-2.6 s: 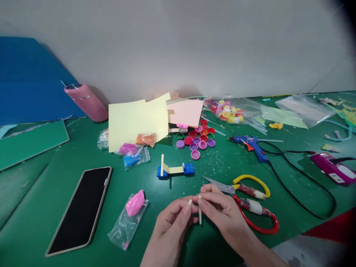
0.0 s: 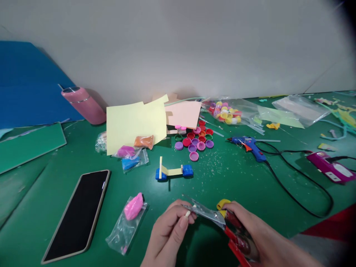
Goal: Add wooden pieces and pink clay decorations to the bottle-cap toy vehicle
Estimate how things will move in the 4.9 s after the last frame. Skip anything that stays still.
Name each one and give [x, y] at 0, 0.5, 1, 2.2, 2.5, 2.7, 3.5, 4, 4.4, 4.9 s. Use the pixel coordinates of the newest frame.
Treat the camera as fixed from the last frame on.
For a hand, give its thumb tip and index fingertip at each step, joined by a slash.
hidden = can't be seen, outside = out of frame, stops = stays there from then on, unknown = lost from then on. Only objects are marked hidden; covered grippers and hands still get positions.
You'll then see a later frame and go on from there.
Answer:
scissors with red and yellow handles: [229, 228] [229, 227] [230, 232] [226, 224] [224, 225] [224, 225] [227, 229] [242, 202] [251, 191] [253, 192]
short wooden stick: [187, 215] [188, 215] [190, 223] [187, 208] hidden hidden hidden [189, 211] [185, 206] [184, 204]
longer wooden stick: hidden hidden hidden hidden hidden hidden hidden [191, 208] [190, 210] [188, 218]
left hand: [189, 216]/[197, 225] [191, 217]/[199, 228] [193, 224]/[200, 238] [188, 212]/[195, 214] [190, 216]/[197, 220] [190, 217]/[197, 224] [192, 217]/[200, 231] [192, 210]/[198, 219] [188, 206]/[194, 214] [186, 204]/[192, 212]
right hand: [235, 249]/[218, 214] [237, 253]/[218, 214] [236, 256]/[221, 228] [230, 248]/[220, 215] [229, 251]/[220, 215] [229, 248]/[221, 218] [227, 251]/[226, 235] [237, 211]/[244, 207] [255, 199]/[254, 184] [196, 204]/[193, 207]

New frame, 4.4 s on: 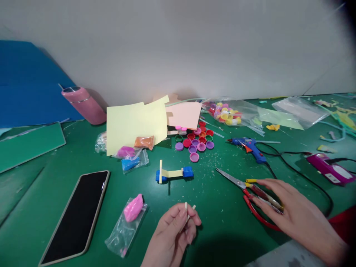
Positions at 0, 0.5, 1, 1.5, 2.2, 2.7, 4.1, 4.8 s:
short wooden stick: [186, 208] [185, 206] [185, 203] [191, 206] [193, 205] [193, 204] [189, 194] [178, 192]
longer wooden stick: [191, 212] [189, 220] [194, 215] [195, 220] [197, 219] [198, 219] [191, 198] [198, 198]
left hand: [189, 208]/[195, 216] [187, 206]/[193, 214] [188, 203]/[194, 208] [197, 207]/[203, 214] [200, 206]/[205, 215] [200, 205]/[208, 217] [193, 195]/[197, 208] [182, 195]/[186, 194]
right hand: [256, 201]/[255, 186] [197, 206]/[194, 208] [194, 195]/[196, 204] [192, 200]/[196, 205] [195, 203]/[196, 205] [196, 202]/[197, 205] [197, 194]/[195, 191] [199, 200]/[190, 208]

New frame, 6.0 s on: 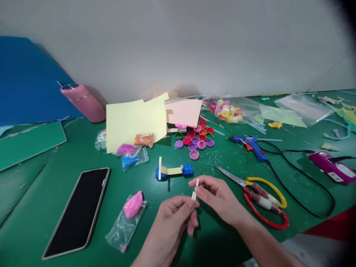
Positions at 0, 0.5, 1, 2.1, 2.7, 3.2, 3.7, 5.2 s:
longer wooden stick: [196, 190] [197, 190] [197, 190] [198, 188] [199, 190] [199, 191] [197, 194] [189, 187]
left hand: [198, 199]/[201, 212] [196, 201]/[202, 211] [196, 200]/[200, 208] [197, 198]/[203, 211] [200, 199]/[205, 210] [200, 200]/[205, 210] [198, 197]/[204, 208] [190, 192]/[196, 198]
right hand: [194, 189]/[189, 188] [193, 187]/[190, 196] [195, 186]/[191, 196] [191, 191]/[199, 202] [196, 186]/[201, 197] [197, 185]/[201, 197] [192, 190]/[202, 199] [268, 209]/[258, 191]

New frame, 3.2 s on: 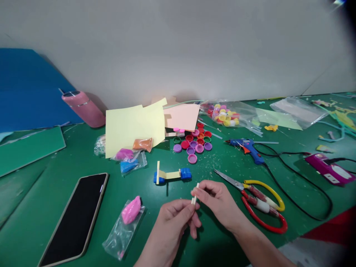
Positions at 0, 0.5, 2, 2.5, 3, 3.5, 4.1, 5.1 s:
scissors with red and yellow handles: [250, 193] [250, 193] [251, 199] [231, 210] [206, 224] [207, 224] [209, 228] [231, 208]
longer wooden stick: [196, 194] [194, 198] [186, 191] [178, 187] [189, 186] [194, 187] [199, 193] [215, 172]
left hand: [198, 203]/[202, 213] [196, 201]/[202, 212] [188, 196]/[194, 202] [169, 199]/[177, 190] [174, 202]/[183, 191] [180, 200]/[187, 192] [184, 207]/[190, 196] [184, 203]/[189, 202]
right hand: [194, 189]/[198, 201] [190, 194]/[199, 203] [267, 213]/[256, 194] unknown

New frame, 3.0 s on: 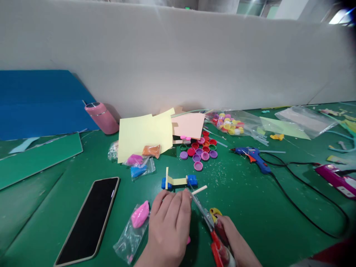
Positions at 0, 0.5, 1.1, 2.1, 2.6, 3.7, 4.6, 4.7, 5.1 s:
scissors with red and yellow handles: [214, 231] [215, 231] [217, 234] [239, 215] [223, 226] hidden [221, 237] stops
longer wooden stick: [197, 191] [202, 192] [208, 197] [222, 179] [205, 190] [205, 197] [204, 201] [204, 200] [202, 207]
left hand: [184, 206]/[192, 195] [190, 203]/[196, 196] [194, 209]/[199, 200] [192, 209]/[196, 209] [194, 202]/[198, 193] [195, 206]/[203, 216] [195, 209]/[201, 226] [193, 212]/[200, 220] [196, 213]/[195, 239]
right hand: [213, 247]/[206, 216] [211, 252]/[206, 214] [210, 247]/[207, 220] [233, 234]/[232, 219] [218, 219]/[216, 227] unknown

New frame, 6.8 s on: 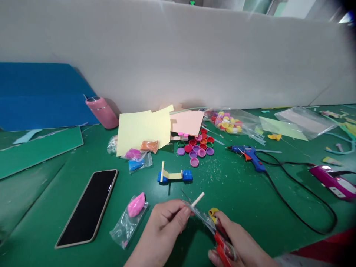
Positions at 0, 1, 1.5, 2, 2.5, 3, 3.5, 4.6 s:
scissors with red and yellow handles: [216, 232] [213, 222] [213, 223] [215, 226] [215, 225] [216, 226] [216, 225] [234, 189]
longer wooden stick: [196, 201] [192, 193] [193, 194] [194, 201] [194, 199] [194, 200] [194, 201] [202, 207]
left hand: [191, 207]/[190, 230] [188, 200]/[191, 213] [189, 199]/[189, 212] [188, 204]/[189, 217] [189, 207]/[191, 218] [190, 207]/[192, 222] [189, 210]/[192, 226] [195, 210]/[200, 223]
right hand: [209, 249]/[210, 233] [209, 246]/[207, 221] [210, 240]/[209, 227] [214, 249]/[211, 227] [212, 243]/[212, 226] [213, 245]/[211, 225] [212, 243]/[211, 220] [239, 200]/[237, 184]

